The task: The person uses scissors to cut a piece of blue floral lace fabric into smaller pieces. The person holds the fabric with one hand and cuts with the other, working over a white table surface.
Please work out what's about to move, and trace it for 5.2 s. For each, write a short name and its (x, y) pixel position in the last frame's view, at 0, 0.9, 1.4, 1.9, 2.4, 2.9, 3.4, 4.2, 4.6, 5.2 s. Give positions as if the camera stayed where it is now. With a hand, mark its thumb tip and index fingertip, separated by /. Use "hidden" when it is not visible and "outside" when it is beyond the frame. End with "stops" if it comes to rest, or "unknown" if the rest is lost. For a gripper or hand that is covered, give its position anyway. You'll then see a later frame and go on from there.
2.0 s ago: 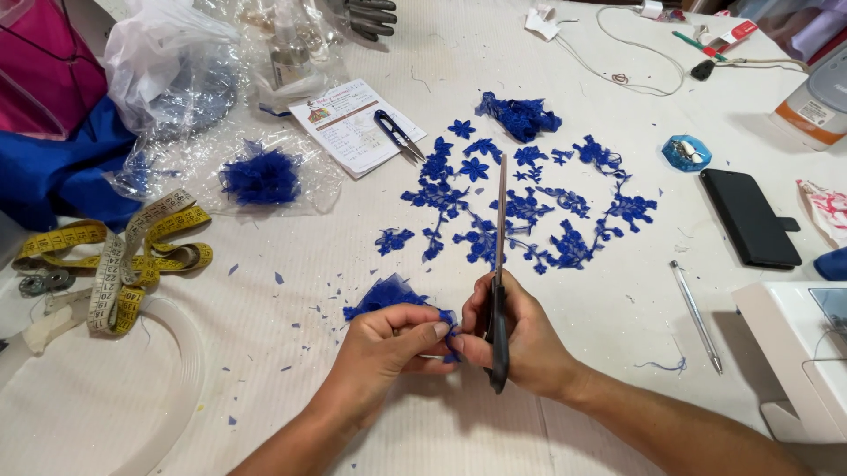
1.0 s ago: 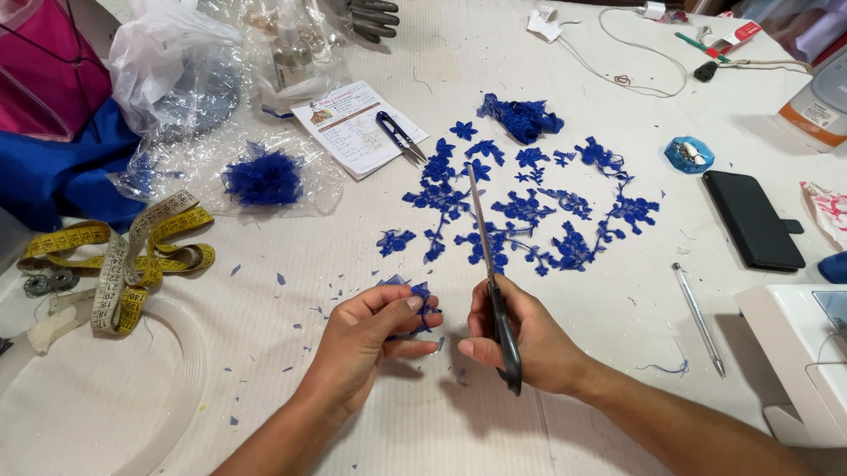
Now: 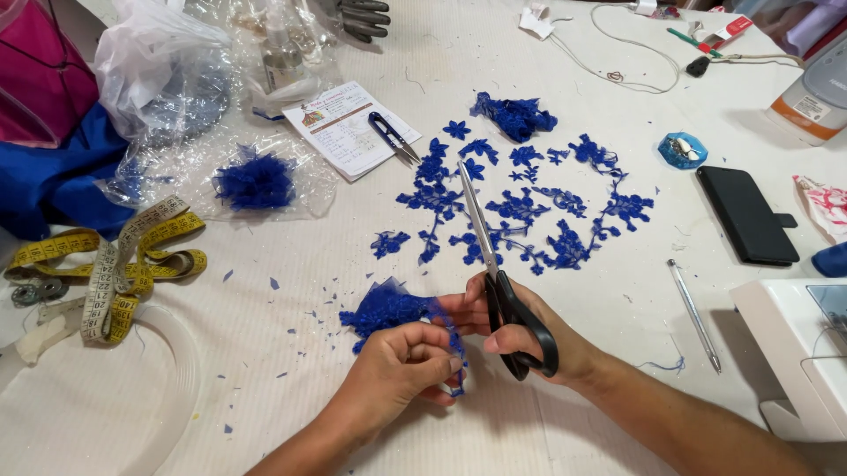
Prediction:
large black-handled scissors: (494, 272) (492, 282) (524, 292) (545, 385) (535, 393) (534, 396) (535, 397) (534, 396) (532, 338) (503, 357)
piece of blue floral lace with mesh backing: (426, 313) (418, 313) (417, 316) (411, 326) (410, 329) (410, 330) (411, 330) (409, 328) (407, 307) (399, 292)
left hand: (461, 360)/(458, 350) (449, 341)/(452, 346) (427, 326)/(427, 335) (420, 366)/(414, 374) (413, 384)/(413, 388) (412, 384)/(413, 391) (411, 390)/(412, 397) (411, 388)/(410, 396) (400, 292)/(406, 295) (396, 288)/(406, 285)
right hand: (487, 343)/(467, 302) (484, 359)/(468, 316) (536, 371)/(512, 329) (599, 441)/(563, 415) (588, 447)/(555, 423) (587, 455)/(553, 426) (587, 458)/(555, 425) (582, 458)/(549, 423) (559, 418)/(525, 369) (490, 432)/(505, 366)

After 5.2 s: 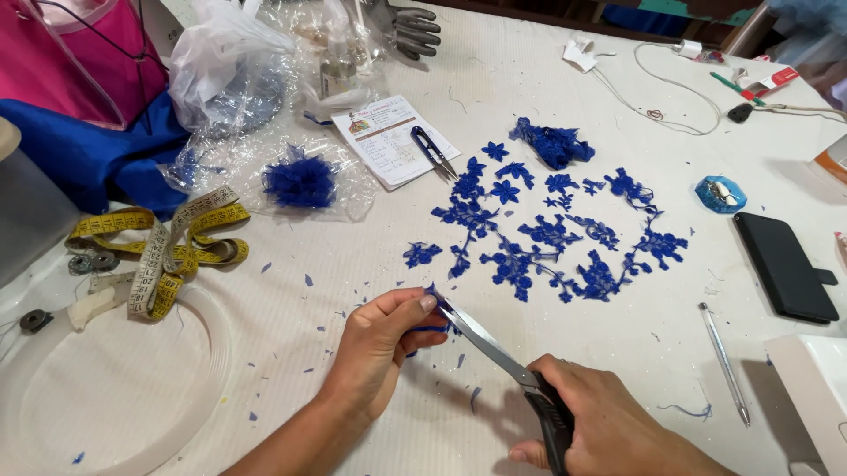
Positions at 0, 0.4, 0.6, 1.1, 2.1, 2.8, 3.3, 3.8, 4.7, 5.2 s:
piece of blue floral lace with mesh backing: (433, 303) (435, 302) (438, 303) (439, 304) (446, 313) (446, 313) (448, 311) (446, 310) (436, 314) (418, 291)
left hand: (431, 299)/(439, 296) (429, 298)/(440, 296) (433, 300)/(442, 302) (436, 302)/(448, 306) (436, 304)/(443, 304) (437, 303)/(444, 303) (439, 306)/(446, 304) (444, 312)/(448, 307) (433, 310)/(492, 329) (428, 296)/(441, 279)
right hand: (507, 455)/(526, 390) (506, 455)/(529, 395) (507, 452)/(529, 390) (509, 459)/(533, 400) (538, 451)/(509, 409) (540, 450)/(510, 415) (528, 452)/(506, 411) (518, 465)/(512, 421) (519, 459)/(509, 423) (514, 459)/(509, 425)

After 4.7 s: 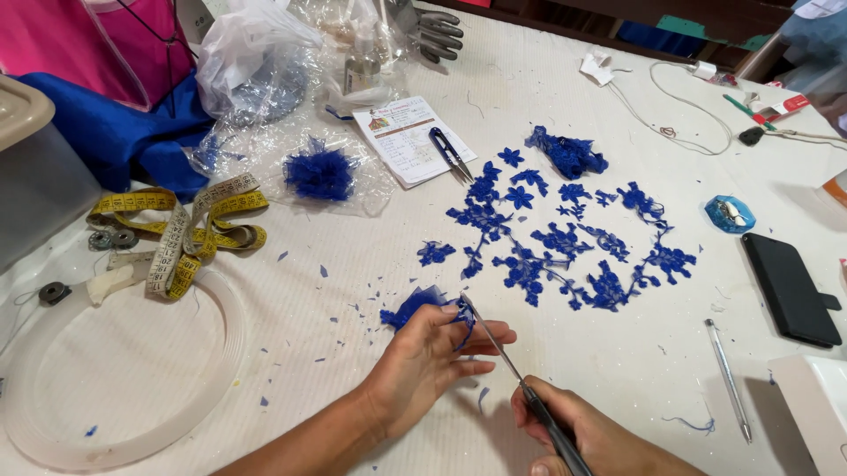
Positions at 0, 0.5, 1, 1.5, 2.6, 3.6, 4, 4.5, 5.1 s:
piece of blue floral lace with mesh backing: (453, 311) (435, 287) (433, 288) (434, 288) (433, 288) (445, 295) stops
left hand: (451, 307)/(507, 329) (445, 293)/(458, 277) (455, 304)/(456, 278) (455, 305)/(453, 277) (453, 303)/(452, 278) (454, 326)/(466, 300) stops
right hand: (527, 459)/(515, 424) (522, 459)/(515, 427) (523, 460)/(513, 428) (523, 461)/(512, 427) (524, 460)/(513, 426) (569, 457)/(532, 423) stops

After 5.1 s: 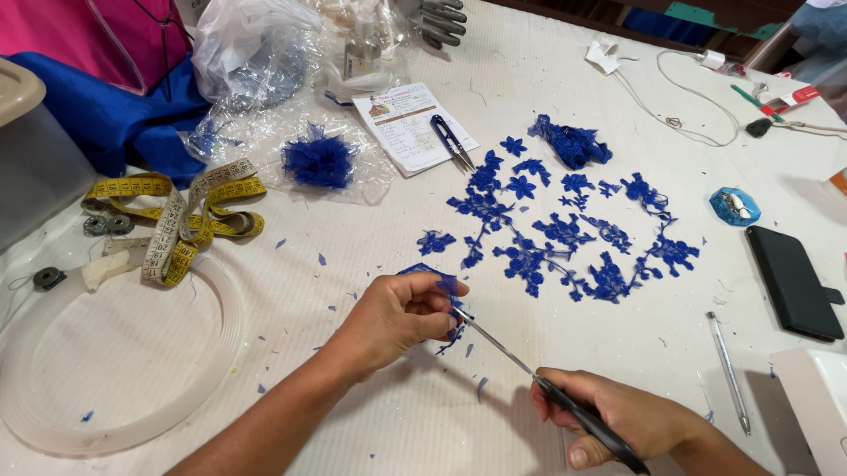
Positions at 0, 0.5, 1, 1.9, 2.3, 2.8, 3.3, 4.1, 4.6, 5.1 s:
left hand: (453, 323)/(468, 294) (458, 317)/(467, 283) (452, 297)/(455, 280) (454, 295)/(454, 278) (454, 293)/(454, 278) (453, 292)/(453, 278) (451, 293)/(451, 276) (456, 299)/(454, 282) stops
right hand: (570, 448)/(526, 412) (571, 446)/(531, 409) (565, 444)/(531, 413) (559, 449)/(529, 407) (548, 447)/(531, 408) (556, 448)/(529, 407) (520, 449)/(549, 396) (513, 439)/(537, 394) (510, 440)/(538, 398) (511, 437)/(542, 401)

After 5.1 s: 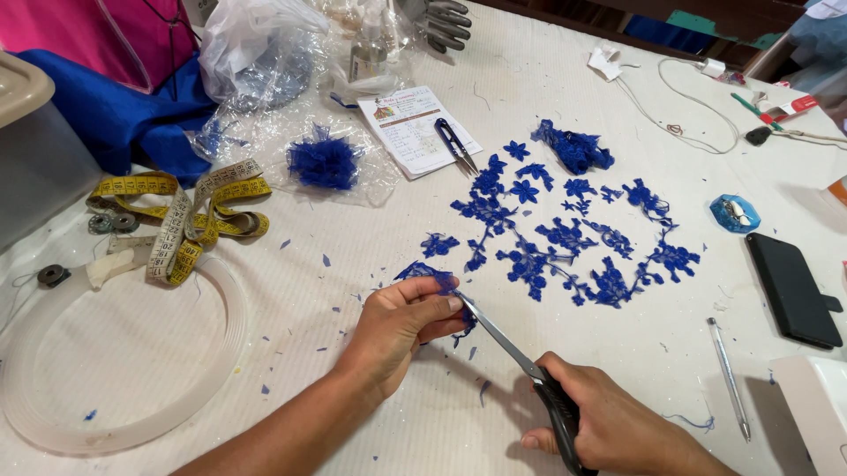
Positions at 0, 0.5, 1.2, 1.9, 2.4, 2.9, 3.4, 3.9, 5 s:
large black-handled scissors: (535, 372) (535, 371) (554, 383) (551, 383) (551, 384) (551, 384) (552, 385) (552, 386) (544, 376)
piece of blue floral lace with mesh backing: (442, 283) (443, 283) (455, 301) (454, 302) (454, 304) (454, 304) (454, 303) (454, 304) (449, 293)
left hand: (460, 300)/(458, 287) (461, 300)/(458, 286) (460, 329)/(467, 311) (456, 329)/(462, 311) (457, 331)/(463, 314) (457, 329)/(462, 312) (458, 329)/(461, 312) (456, 330)/(459, 310) (459, 317)/(460, 295)
right hand: (513, 440)/(544, 404) (514, 441)/(541, 404) (590, 453)/(542, 406) (596, 449)/(540, 400) (584, 456)/(543, 411) (584, 456)/(549, 416) (584, 456)/(543, 413) (580, 456)/(548, 416) (572, 448)/(534, 408)

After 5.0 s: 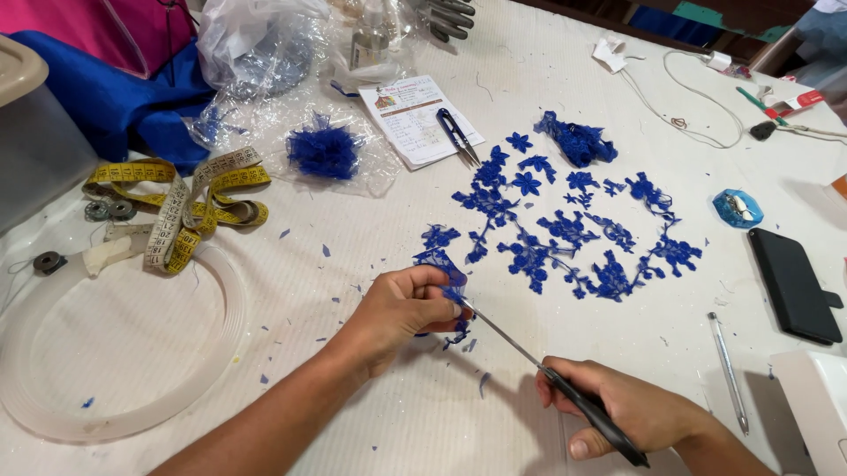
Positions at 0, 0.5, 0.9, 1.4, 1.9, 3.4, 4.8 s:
piece of blue floral lace with mesh backing: (450, 284) (450, 283) (456, 283) (457, 286) (458, 294) (434, 278) (439, 286)
left hand: (460, 309)/(461, 287) (459, 305)/(458, 283) (465, 316)/(466, 294) (470, 318)/(473, 292) (457, 260)/(493, 310) (465, 302)/(459, 282) (474, 318)/(465, 289)

